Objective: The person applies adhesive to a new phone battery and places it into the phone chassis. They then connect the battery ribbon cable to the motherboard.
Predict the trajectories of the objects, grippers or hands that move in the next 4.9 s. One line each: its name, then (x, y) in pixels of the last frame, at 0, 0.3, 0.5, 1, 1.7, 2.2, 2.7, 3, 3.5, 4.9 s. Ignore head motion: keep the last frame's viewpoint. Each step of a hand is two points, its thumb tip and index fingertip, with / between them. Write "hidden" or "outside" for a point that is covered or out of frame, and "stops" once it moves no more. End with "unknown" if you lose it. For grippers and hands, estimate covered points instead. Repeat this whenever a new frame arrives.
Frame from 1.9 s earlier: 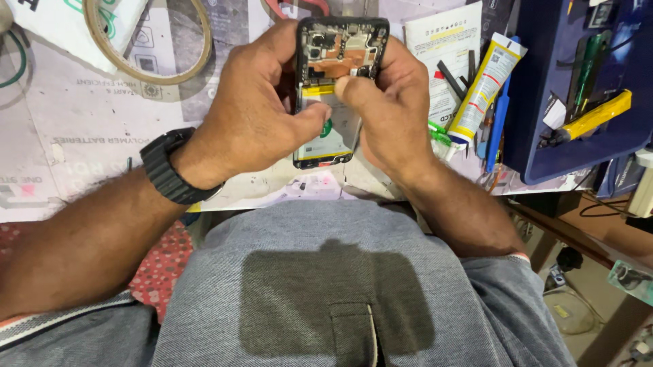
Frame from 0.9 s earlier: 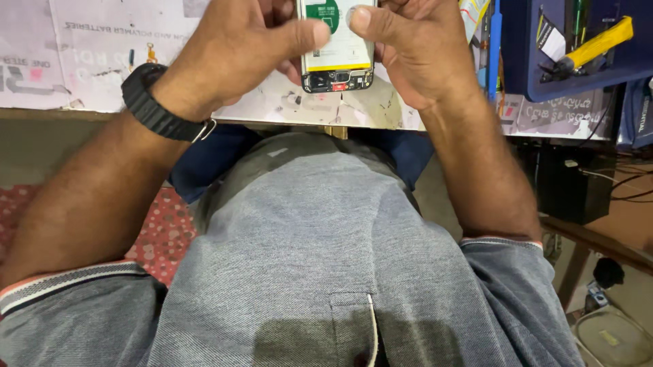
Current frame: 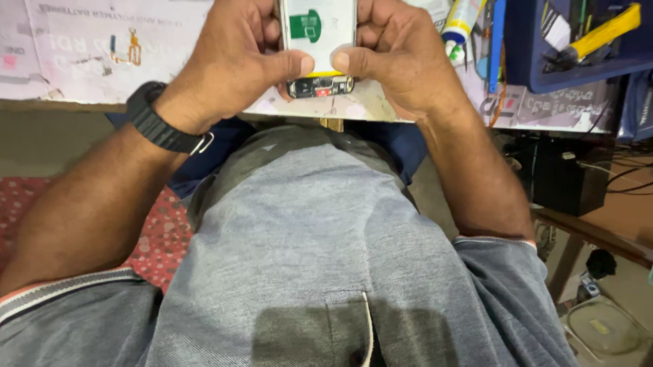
opened smartphone with white battery: (318, 22) (322, 23) (321, 16) (319, 25) (316, 34) (319, 32) (322, 33) (321, 32) (323, 32) (316, 9)
left hand: (312, 61)/(310, 29) (315, 72)/(312, 36) (313, 69)/(310, 33) (311, 32)/(315, 10) (307, 26)/(294, 30) (306, 19)/(302, 27) (308, 18)/(302, 24) (306, 33)/(301, 36) (309, 43)/(303, 40) (315, 38)/(299, 14)
right hand: (335, 54)/(334, 24) (345, 0)/(346, 8) (348, 16)/(343, 17) (344, 18)/(338, 20) (339, 29)/(336, 16) (336, 47)/(329, 17) (332, 54)/(332, 27) (334, 56)/(335, 27) (333, 57)/(332, 19) (315, 64)/(339, 2)

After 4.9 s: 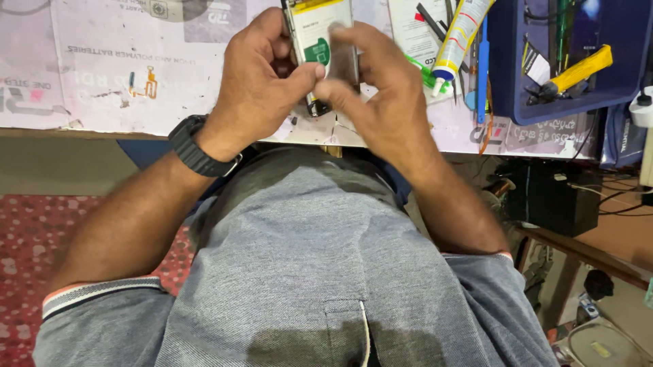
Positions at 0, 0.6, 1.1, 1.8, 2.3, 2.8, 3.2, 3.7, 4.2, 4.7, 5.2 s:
opened smartphone with white battery: (321, 41) (357, 44) (355, 51) (308, 47) (314, 56) (316, 56) (317, 69) (312, 74) (322, 72) (310, 71) (310, 58)
left hand: (320, 65)/(306, 44) (344, 121)/(342, 41) (350, 123)/(347, 47) (314, 54)/(320, 38) (312, 74)/(317, 52) (308, 75)/(302, 64) (304, 71)/(286, 73) (305, 80)/(288, 71) (302, 69)/(301, 74) (281, 29)/(320, 44) (264, 13)/(327, 31)
right hand: (320, 88)/(341, 35) (425, 71)/(359, 55) (420, 70)/(364, 60) (305, 119)/(335, 55) (338, 49)/(335, 45) (338, 83)/(337, 71) (342, 83)/(339, 61) (328, 92)/(337, 45) (340, 82)/(338, 54) (331, 79)/(342, 45) (312, 96)/(322, 63)

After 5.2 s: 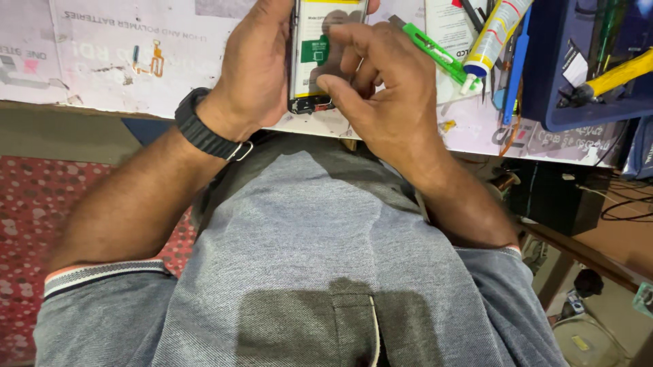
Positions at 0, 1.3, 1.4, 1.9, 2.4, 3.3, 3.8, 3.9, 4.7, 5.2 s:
opened smartphone with white battery: (326, 36) (322, 44) (326, 41) (331, 42) (328, 45) (339, 47) (341, 49) (340, 49) (338, 53) (336, 40)
left hand: outside/(348, 5) (307, 2)/(329, 15) (311, 7)/(334, 16) (319, 38)/(310, 31) (314, 30)/(312, 32) (325, 48)/(316, 52) (324, 52)/(315, 51) (328, 52)/(318, 51) (322, 55)/(318, 52) (319, 58)/(327, 36)
right hand: (325, 79)/(339, 42) (349, 48)/(349, 39) (352, 44)/(352, 35) (352, 46)/(353, 34) (348, 59)/(352, 22) (350, 66)/(353, 26) (354, 65)/(356, 33) (353, 64)/(357, 37) (351, 65)/(354, 34) (345, 65)/(349, 26)

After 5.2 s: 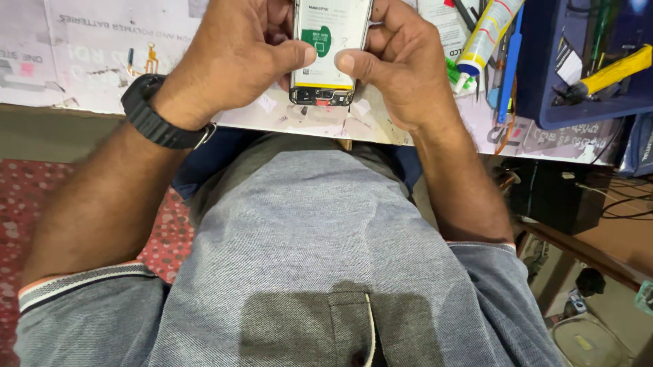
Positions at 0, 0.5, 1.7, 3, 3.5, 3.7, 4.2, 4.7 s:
opened smartphone with white battery: (330, 31) (333, 26) (390, 43) (332, 29) (335, 26) (333, 35) (337, 36) (340, 29)
left hand: (312, 50)/(319, 27) (313, 50)/(325, 8) (395, 62)/outside (311, 40)/(308, 26) (310, 35)/(307, 26) (313, 15)/(295, 29) (310, 57)/(318, 8) (311, 57)/(319, 2)
right hand: (339, 57)/(343, 16) (341, 57)/(347, 18) (408, 28)/(351, 20) (343, 51)/(339, 29) (346, 56)/(346, 31) (339, 64)/(341, 39) (341, 66)/(341, 40) (342, 66)/(343, 34)

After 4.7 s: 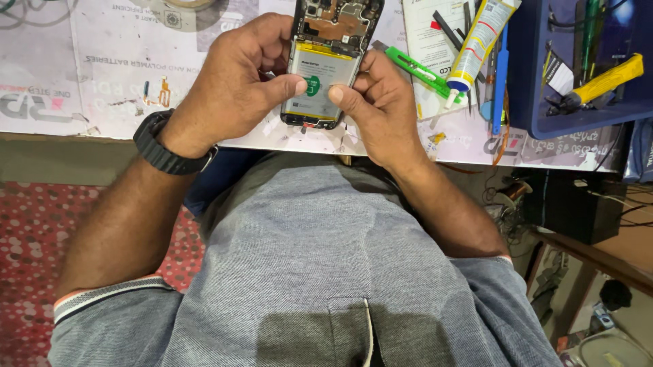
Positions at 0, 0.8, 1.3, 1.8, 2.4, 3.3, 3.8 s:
opened smartphone with white battery: (329, 59) (329, 59) (329, 58) (329, 58) (309, 60) (309, 72) (322, 68)
left hand: (305, 84)/(310, 36) (305, 84)/(311, 33) (305, 83)/(312, 35) (304, 82)/(310, 34) (295, 69)/(299, 41) (295, 75)/(279, 46) (215, 62)/(190, 22)
right hand: (334, 91)/(335, 61) (333, 91)/(334, 65) (333, 90)/(335, 64) (334, 90)/(334, 66) (369, 83)/(385, 41) (406, 111)/(402, 88) (379, 92)/(392, 90)

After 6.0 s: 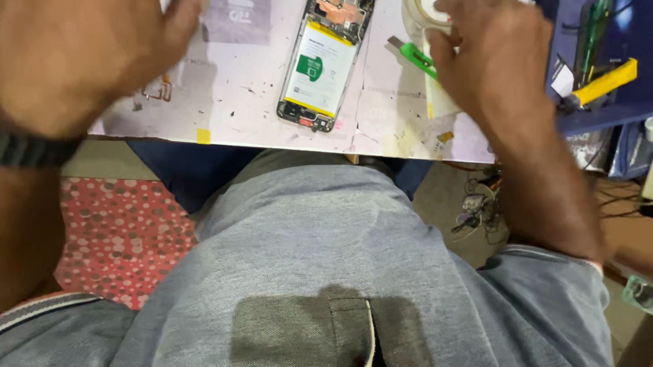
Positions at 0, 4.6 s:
roll of beige tape: (437, 12) (384, 25)
left hand: (191, 16)/(150, 11) (158, 61)/(158, 59)
right hand: (434, 37)/(439, 14) (194, 75)/(170, 66)

